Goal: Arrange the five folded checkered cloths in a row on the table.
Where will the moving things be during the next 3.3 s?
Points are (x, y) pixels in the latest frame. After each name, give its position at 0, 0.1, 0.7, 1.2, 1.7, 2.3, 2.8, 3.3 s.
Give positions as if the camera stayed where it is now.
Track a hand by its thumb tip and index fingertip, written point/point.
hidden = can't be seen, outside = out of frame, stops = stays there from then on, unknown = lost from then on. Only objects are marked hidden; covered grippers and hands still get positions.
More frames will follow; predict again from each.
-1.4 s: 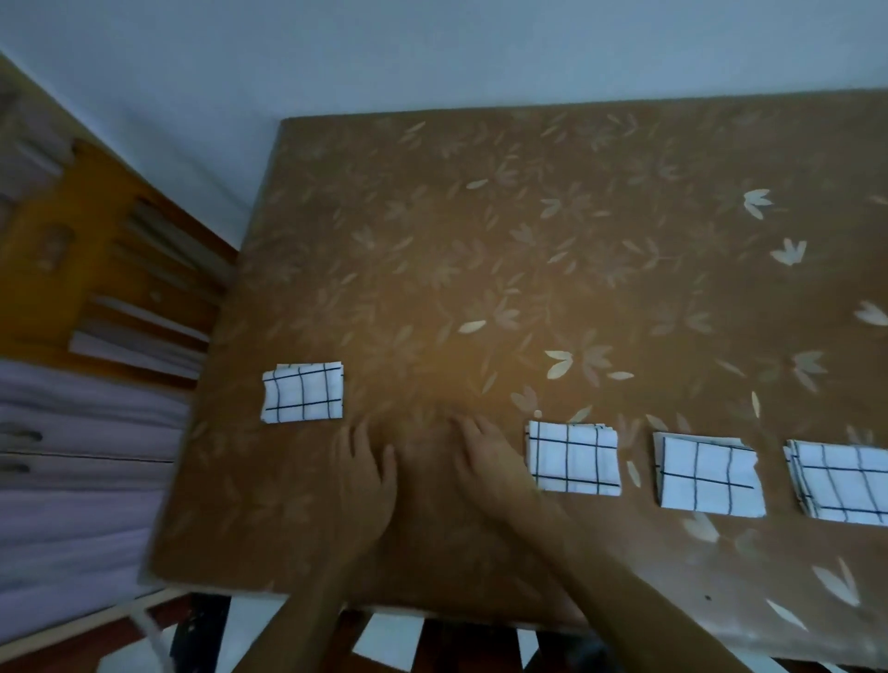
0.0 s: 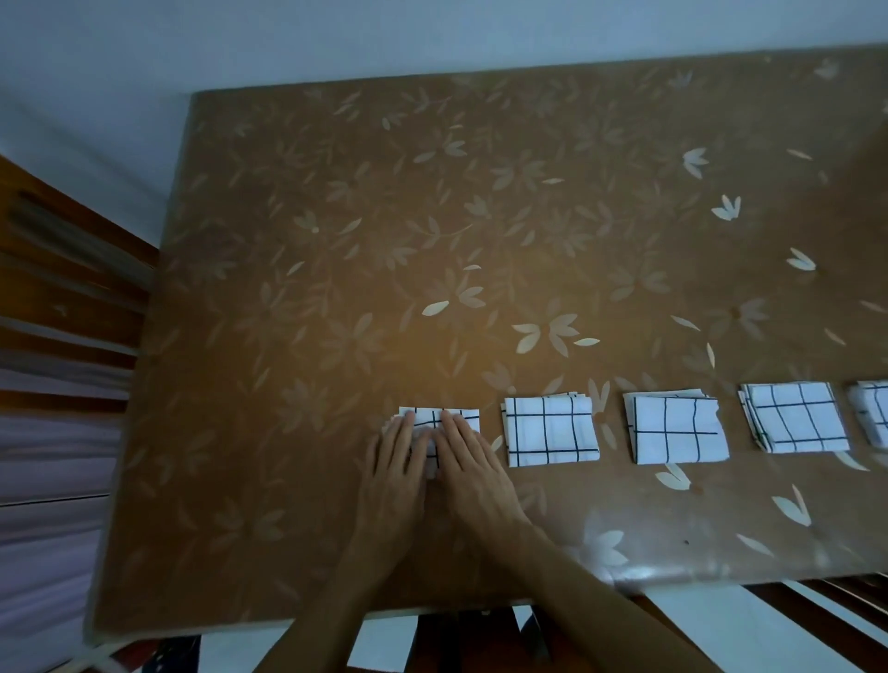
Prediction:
left hand: (432, 472)/(416, 431) (437, 461)/(420, 429) (430, 463)/(421, 418) (578, 443)/(579, 402) (583, 440)/(580, 396) (589, 438)/(563, 384) (486, 468)/(449, 429) (515, 439)/(471, 408)
right hand: (433, 479)/(439, 437) (436, 461)/(444, 427) (457, 467)/(457, 426) (634, 412)/(630, 385) (628, 417)/(628, 381) (623, 451)/(604, 411) (658, 456)/(665, 420) (681, 439)/(678, 408)

